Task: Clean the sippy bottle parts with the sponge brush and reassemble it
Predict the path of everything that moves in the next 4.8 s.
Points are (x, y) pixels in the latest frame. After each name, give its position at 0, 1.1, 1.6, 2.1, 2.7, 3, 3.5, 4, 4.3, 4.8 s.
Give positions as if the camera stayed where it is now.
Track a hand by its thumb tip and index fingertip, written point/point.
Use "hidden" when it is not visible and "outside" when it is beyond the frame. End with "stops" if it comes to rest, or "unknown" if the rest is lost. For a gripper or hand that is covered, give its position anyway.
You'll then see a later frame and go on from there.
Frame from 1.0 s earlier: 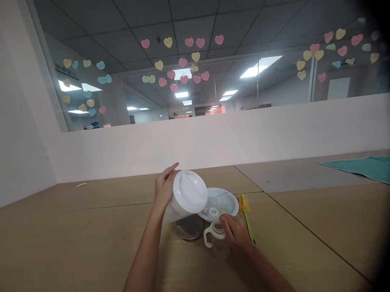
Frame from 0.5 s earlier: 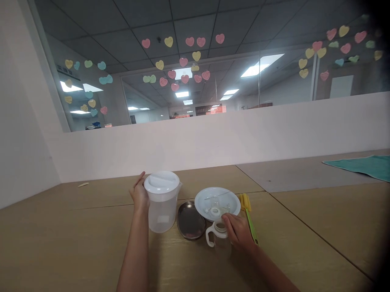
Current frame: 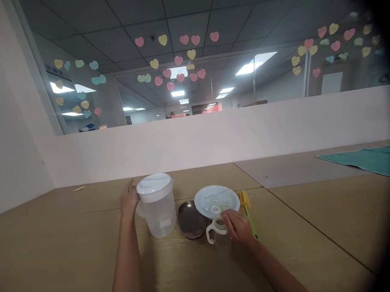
yellow sponge brush with green handle: (247, 211) (246, 204) (248, 202) (236, 195) (232, 193) (227, 197) (235, 189) stops
weighted straw with clear disc top: hidden (227, 205) (223, 201) (219, 197) (222, 182) (213, 177) (199, 192) (193, 216) (192, 217) (189, 218)
left hand: (136, 186)/(133, 180) (222, 203)/(223, 208) (224, 208)/(226, 207) (216, 193)/(217, 193) (213, 177)/(208, 178) (207, 174)/(200, 179) (194, 184)/(191, 180) (190, 200)/(190, 194) (207, 198)/(206, 192) (217, 199)/(219, 194)
right hand: (227, 217)/(222, 218) (246, 211)/(244, 206) (253, 209)/(246, 202) (239, 199)/(235, 195) (235, 200)/(230, 192) (235, 203)/(225, 197) (244, 202)/(236, 190) (244, 199)/(239, 189) (243, 199)/(240, 190) (242, 199)/(240, 194)

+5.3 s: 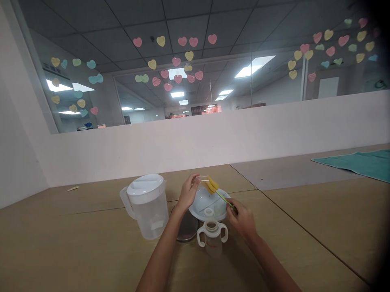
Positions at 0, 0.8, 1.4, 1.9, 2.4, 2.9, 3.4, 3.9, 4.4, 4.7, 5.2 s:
clear dome bottle cap: (202, 182) (205, 184) (192, 181) (185, 199) (184, 211) (184, 214) stops
clear silicone nipple: (220, 210) (220, 210) (220, 210) (220, 210) (220, 210) (216, 208) (200, 185) (185, 203) (186, 224) stops
left hand: (199, 179)/(201, 175) (208, 188)/(209, 177) (191, 176)/(190, 172) (183, 200)/(188, 192) (189, 204)/(197, 192) (218, 210)/(219, 209) (206, 190)/(196, 183) (186, 204)/(185, 199) (183, 221)/(187, 213) (192, 207)/(195, 205) (211, 209)/(210, 209)

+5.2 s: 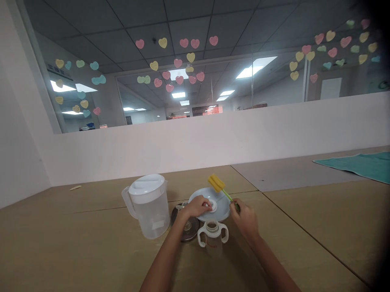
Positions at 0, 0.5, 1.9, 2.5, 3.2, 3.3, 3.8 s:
yellow sponge brush with green handle: (225, 194) (222, 196) (224, 196) (225, 195) (229, 190) (221, 195) (217, 201)
clear sippy bottle with white handles: (213, 238) (213, 238) (213, 238) (213, 238) (200, 197) (194, 193) (192, 193)
white screw collar ring: (211, 206) (205, 184) (187, 224) (186, 228) stops
left hand: (212, 209)/(211, 209) (205, 185)/(206, 188) (188, 226)/(187, 222) (206, 220)/(208, 215) (207, 203)/(205, 184) (203, 198)/(200, 180) (192, 193)/(202, 180)
right hand: (234, 202)/(232, 203) (231, 205)/(229, 205) (232, 205)/(231, 206) (233, 205)/(231, 205) (236, 204)/(232, 196) (233, 205)/(229, 197) (225, 207)/(221, 200)

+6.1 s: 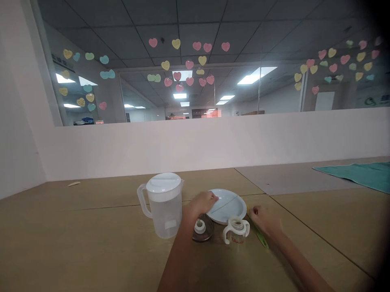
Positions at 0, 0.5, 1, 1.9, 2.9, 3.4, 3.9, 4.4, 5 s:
weighted straw with clear disc top: hidden hidden hidden (224, 188) (226, 188) (227, 187) (231, 186) (228, 186) (225, 193)
thin wire straw brush: (222, 207) (219, 209) (227, 195) (238, 167) (243, 169) (237, 174) (246, 179) (238, 181) hidden
right hand: (251, 209)/(252, 217) (230, 203)/(224, 205) (225, 188)/(222, 188) (232, 173)/(227, 173) (236, 174)/(231, 176) (233, 179)/(227, 180) (246, 170)/(243, 183) (235, 173)/(235, 187) (321, 157)/(303, 179)

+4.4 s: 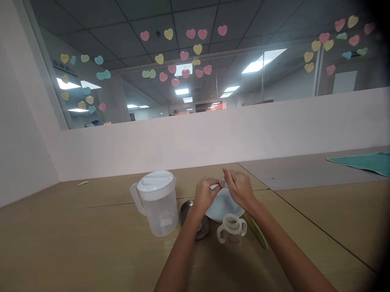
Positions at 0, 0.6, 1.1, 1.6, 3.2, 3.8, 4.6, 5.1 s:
weighted straw with clear disc top: (219, 185) (218, 192) (218, 210) (218, 189) (233, 213) (232, 219) stops
clear silicone nipple: hidden hidden hidden hidden (197, 210) (216, 190) (220, 180) (237, 197)
white screw collar ring: (199, 226) (199, 226) (199, 226) (199, 226) (197, 213) (217, 193) (221, 185) (238, 203)
thin wire straw brush: (225, 180) hidden hidden (217, 206) stops
left hand: (223, 183)/(226, 184) (219, 188)/(221, 187) (216, 211)/(222, 214) (219, 191)/(223, 193) (195, 205)/(198, 204) (216, 187)/(214, 190) (217, 183)/(217, 182) (214, 208)/(216, 225)
right hand: (224, 171)/(227, 186) (317, 151)/(298, 178) (230, 179)/(232, 190) (227, 182)/(227, 187) (226, 200)/(234, 200) (217, 209)/(215, 188) (215, 185)/(214, 180) (229, 199)/(232, 200)

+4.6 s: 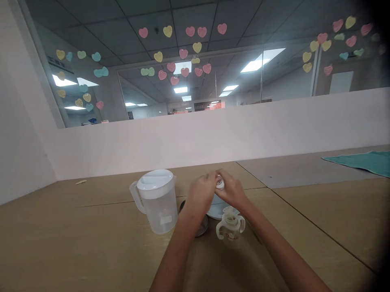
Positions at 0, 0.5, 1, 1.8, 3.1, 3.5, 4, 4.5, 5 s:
clear silicone nipple: (219, 178) (236, 194) (226, 207) (232, 211) (231, 209) (231, 209) (231, 210) (231, 213) (229, 210)
white screw collar ring: (219, 183) (236, 201) (228, 214) (232, 218) stops
left hand: (216, 181)/(216, 180) (213, 205)/(215, 222) (232, 236)/(221, 210) (235, 236)/(226, 214) (233, 235)/(239, 221) (232, 235)/(239, 222) (230, 236)/(220, 212) (230, 234)/(224, 216) (232, 236)/(222, 212)
right hand: (214, 183)/(214, 178) (228, 196)/(230, 197) (226, 210)/(223, 210) (237, 209)/(228, 197) (230, 199)/(229, 192) (240, 197)/(231, 203) (230, 212)/(228, 195) (237, 230)/(230, 221) (235, 217)/(230, 196)

